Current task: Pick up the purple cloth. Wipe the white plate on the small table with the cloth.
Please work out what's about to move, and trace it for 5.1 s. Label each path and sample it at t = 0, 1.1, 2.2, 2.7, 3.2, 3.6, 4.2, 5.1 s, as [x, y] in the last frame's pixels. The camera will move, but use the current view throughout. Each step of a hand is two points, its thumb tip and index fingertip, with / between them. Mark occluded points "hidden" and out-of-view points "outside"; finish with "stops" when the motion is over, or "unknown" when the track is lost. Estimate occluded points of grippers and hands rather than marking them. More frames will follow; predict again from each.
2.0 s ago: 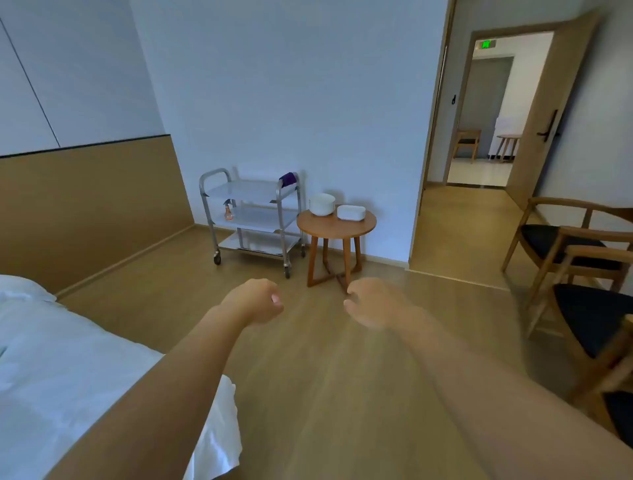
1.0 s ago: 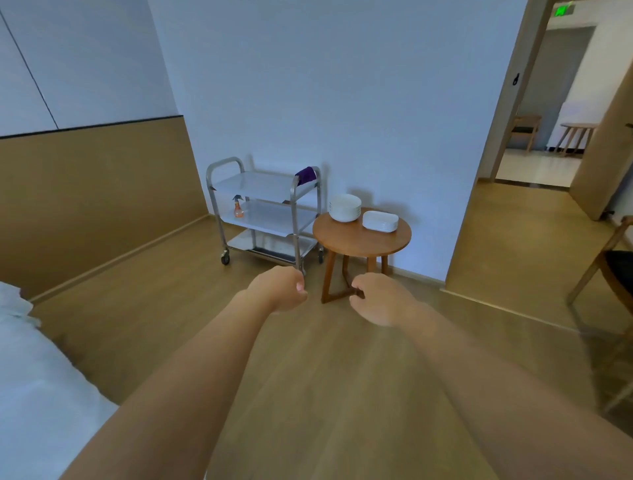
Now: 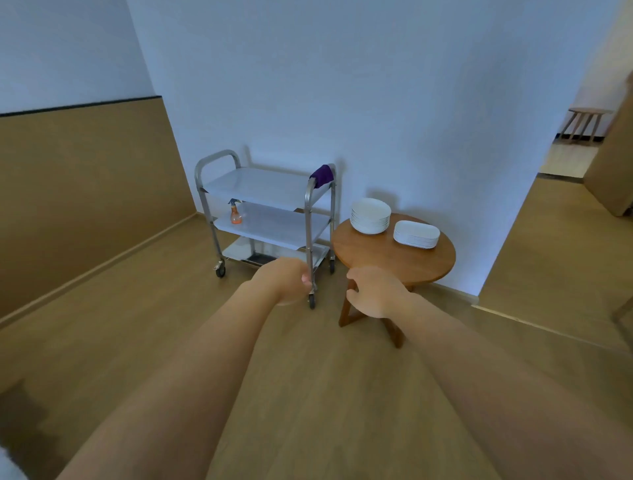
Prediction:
purple cloth: [321, 175] [321, 175] [321, 175] [321, 175] [320, 183] [320, 175] [333, 166] [382, 193]
left hand: [308, 278]/[305, 284] [311, 193]/[309, 198] [301, 170]/[305, 168] [318, 164]/[320, 163] [319, 168]/[322, 165] [322, 157]/[325, 158] [334, 162]/[340, 156] [387, 178]/[387, 181]
right hand: [347, 285]/[347, 275] [332, 199]/[334, 202] [316, 173]/[318, 174] [326, 166]/[327, 168] [322, 169]/[327, 171] [321, 162]/[322, 163] [334, 152]/[336, 154] [383, 171]/[383, 184]

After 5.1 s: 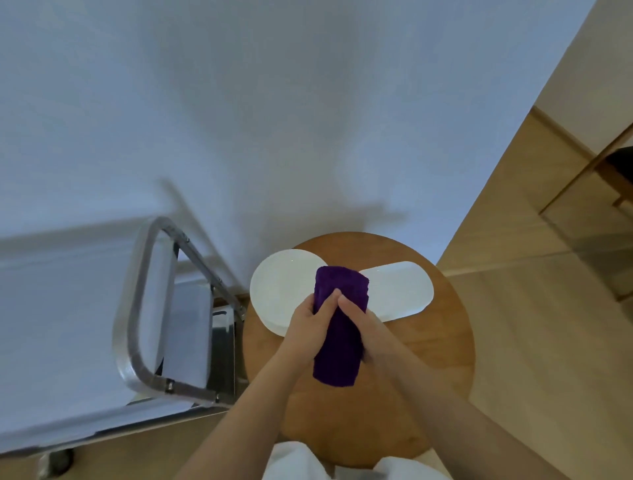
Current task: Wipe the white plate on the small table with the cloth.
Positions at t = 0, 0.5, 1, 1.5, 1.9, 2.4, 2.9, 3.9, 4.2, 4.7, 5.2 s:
purple cloth: [339, 325] [343, 322] [369, 328] [412, 309] [410, 309] [416, 302] [420, 302] [374, 281] [345, 280] [367, 320] [413, 315]
white oblong plate: [394, 290] [394, 290] [394, 290] [394, 290] [394, 290] [388, 287] [390, 284] [379, 286] [393, 279] [373, 271] [379, 286]
left hand: [336, 286]/[338, 290] [330, 286]/[333, 286] [361, 294]/[375, 302] [358, 297]/[349, 304] [357, 301]/[352, 303] [349, 302]/[348, 300] [350, 292]/[353, 287] [336, 269]/[352, 270] [325, 269]/[345, 261] [297, 243]/[320, 257] [315, 235]/[330, 258]
right hand: [332, 297]/[326, 293] [339, 292]/[337, 292] [366, 296]/[364, 294] [408, 280]/[409, 286] [405, 281]/[406, 285] [411, 275]/[411, 282] [418, 277]/[423, 277] [371, 269]/[375, 253] [344, 280]/[339, 257] [381, 337]/[362, 312] [437, 349]/[402, 336]

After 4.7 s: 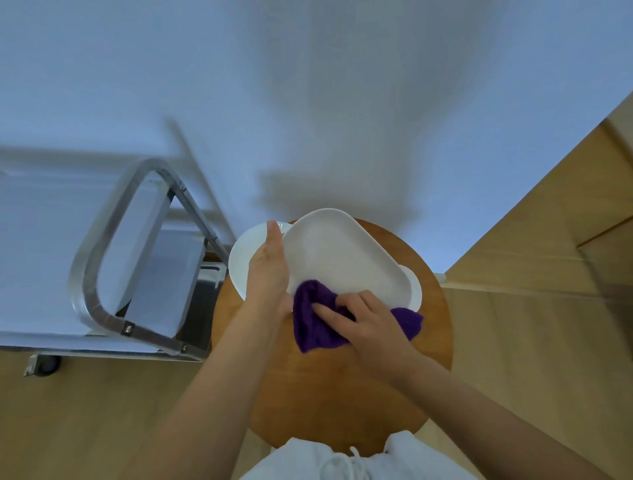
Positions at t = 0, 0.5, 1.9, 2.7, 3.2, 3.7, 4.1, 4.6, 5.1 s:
purple cloth: [331, 317] [385, 323] [349, 317] [411, 267] [371, 208] [315, 241] [383, 220] [309, 240] [372, 243]
white oblong plate: [344, 267] [349, 284] [318, 277] [327, 228] [344, 258] [325, 226] [335, 236] [335, 243] [315, 238]
left hand: [268, 216]/[293, 237] [293, 212]/[305, 241] [273, 210]/[279, 232] [252, 205]/[284, 206] [302, 218]/[331, 226] [265, 212]/[288, 212] [265, 210]/[309, 209] [273, 222]/[298, 219] [235, 221]/[283, 209]
right hand: [337, 339]/[323, 307] [398, 367]/[362, 344] [339, 358]/[338, 302] [392, 202]/[371, 205] [372, 197]/[376, 189] [291, 242]/[299, 207] [376, 216]/[388, 193] [286, 248]/[280, 212] [365, 230]/[373, 205]

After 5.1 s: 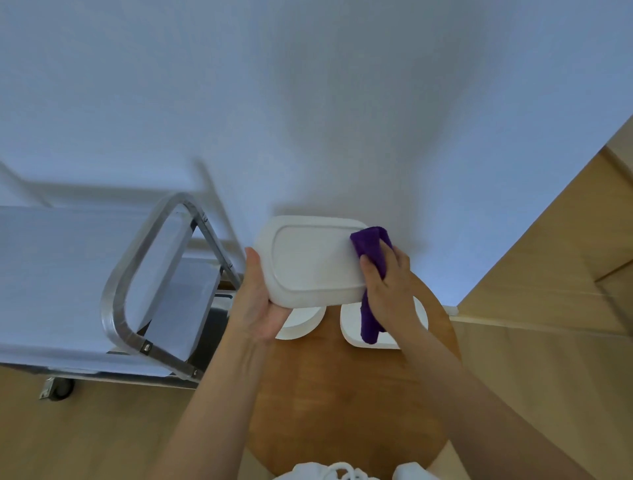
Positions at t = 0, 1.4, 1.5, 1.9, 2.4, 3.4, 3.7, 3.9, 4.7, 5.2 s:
purple cloth: [372, 267] [359, 248] [341, 253] [326, 331] [350, 330] [383, 355] [384, 345] [389, 342] [399, 338] [409, 327]
white oblong plate: [318, 260] [342, 309] [334, 309] [327, 292] [327, 371] [324, 387] [332, 391] [338, 397] stops
white oblong plate: [366, 325] [366, 325] [366, 325] [366, 325] [366, 325] [366, 325] [366, 325] [366, 325] [384, 274] [384, 275]
left hand: [250, 245]/[292, 235] [326, 267]/[336, 262] [321, 259]/[333, 254] [299, 259]/[315, 264] [306, 326]/[317, 342] [321, 399]/[316, 406] [332, 411]/[336, 425] [331, 362]/[336, 379] [344, 310]/[336, 316] [338, 309]/[338, 305]
right hand: [364, 255]/[372, 233] [357, 238]/[367, 223] [334, 256]/[342, 239] [316, 364]/[313, 326] [366, 361]/[343, 331] [379, 348]/[381, 337] [380, 334]/[383, 325] [384, 330]/[386, 319] [396, 325]/[398, 316] [408, 314]/[411, 306]

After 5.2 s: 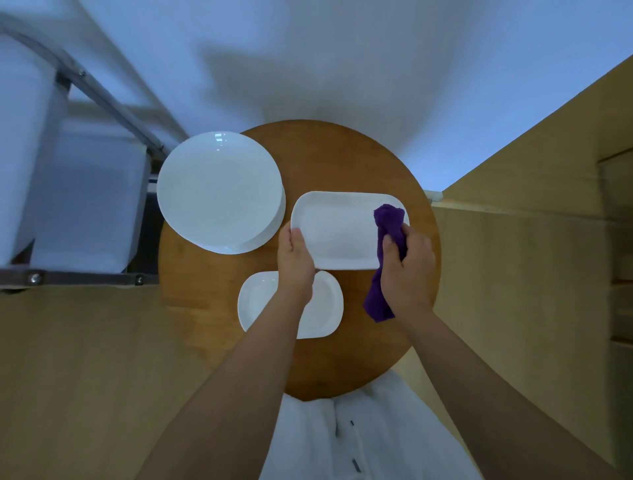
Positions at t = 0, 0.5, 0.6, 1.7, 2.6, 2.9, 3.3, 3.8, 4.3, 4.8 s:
purple cloth: [386, 252] [381, 257] [375, 257] [220, 275] [260, 299] [244, 309] [274, 327] [281, 269] [320, 380] [343, 241]
white oblong plate: [348, 231] [308, 253] [298, 256] [277, 270] [237, 273] [230, 275] [228, 341] [188, 353] [157, 296] [214, 307]
left hand: [294, 225]/[295, 217] [225, 235]/[260, 232] [217, 237]/[253, 233] [172, 241]/[230, 241] [195, 207]/[212, 226] [185, 242]/[210, 260] [230, 308]/[269, 278] [176, 280]/[221, 257] outside/[148, 176] [122, 218]/[206, 214]
right hand: [388, 235]/[393, 223] [376, 240]/[430, 215] [367, 239]/[430, 214] [212, 274]/[204, 257] [280, 344]/[239, 311] [254, 361]/[213, 327] [317, 343]/[242, 354] [310, 297]/[261, 268] [245, 369]/[246, 285] [340, 192]/[342, 198]

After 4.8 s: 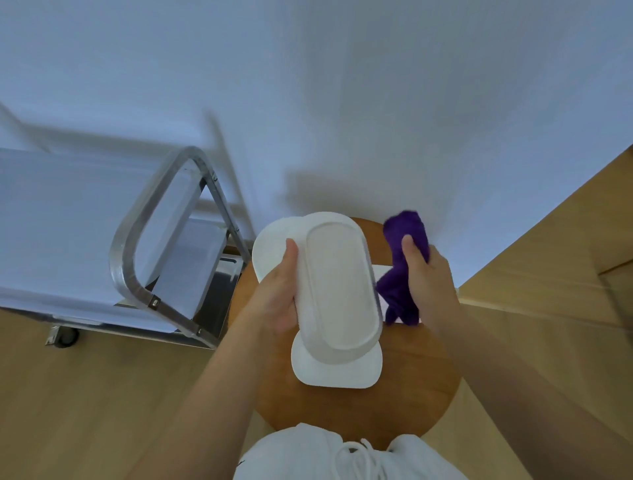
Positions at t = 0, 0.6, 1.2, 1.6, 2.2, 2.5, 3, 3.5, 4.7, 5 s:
purple cloth: [403, 267] [331, 255] [361, 229] [354, 252] [355, 205] [364, 230] [378, 264] [376, 302] [372, 324] [385, 330]
white oblong plate: [336, 287] [324, 281] [350, 284] [325, 259] [337, 246] [347, 268] [347, 272] [345, 289] [332, 318] [332, 336]
left hand: [294, 236]/[324, 245] [287, 216]/[328, 240] [302, 217]/[326, 241] [282, 202]/[309, 226] [329, 213]/[353, 223] [314, 214]/[351, 235] [299, 226]/[316, 260] [297, 243]/[328, 250] [293, 278]/[310, 279] [302, 305]/[306, 307]
right hand: [404, 235]/[400, 244] [317, 268]/[315, 237] [360, 208]/[348, 214] [354, 253]/[353, 236] [345, 218]/[350, 197] [365, 196]/[353, 195] [352, 263]/[366, 246] [374, 289]/[366, 268] [367, 331]/[367, 333] [389, 319]/[387, 328]

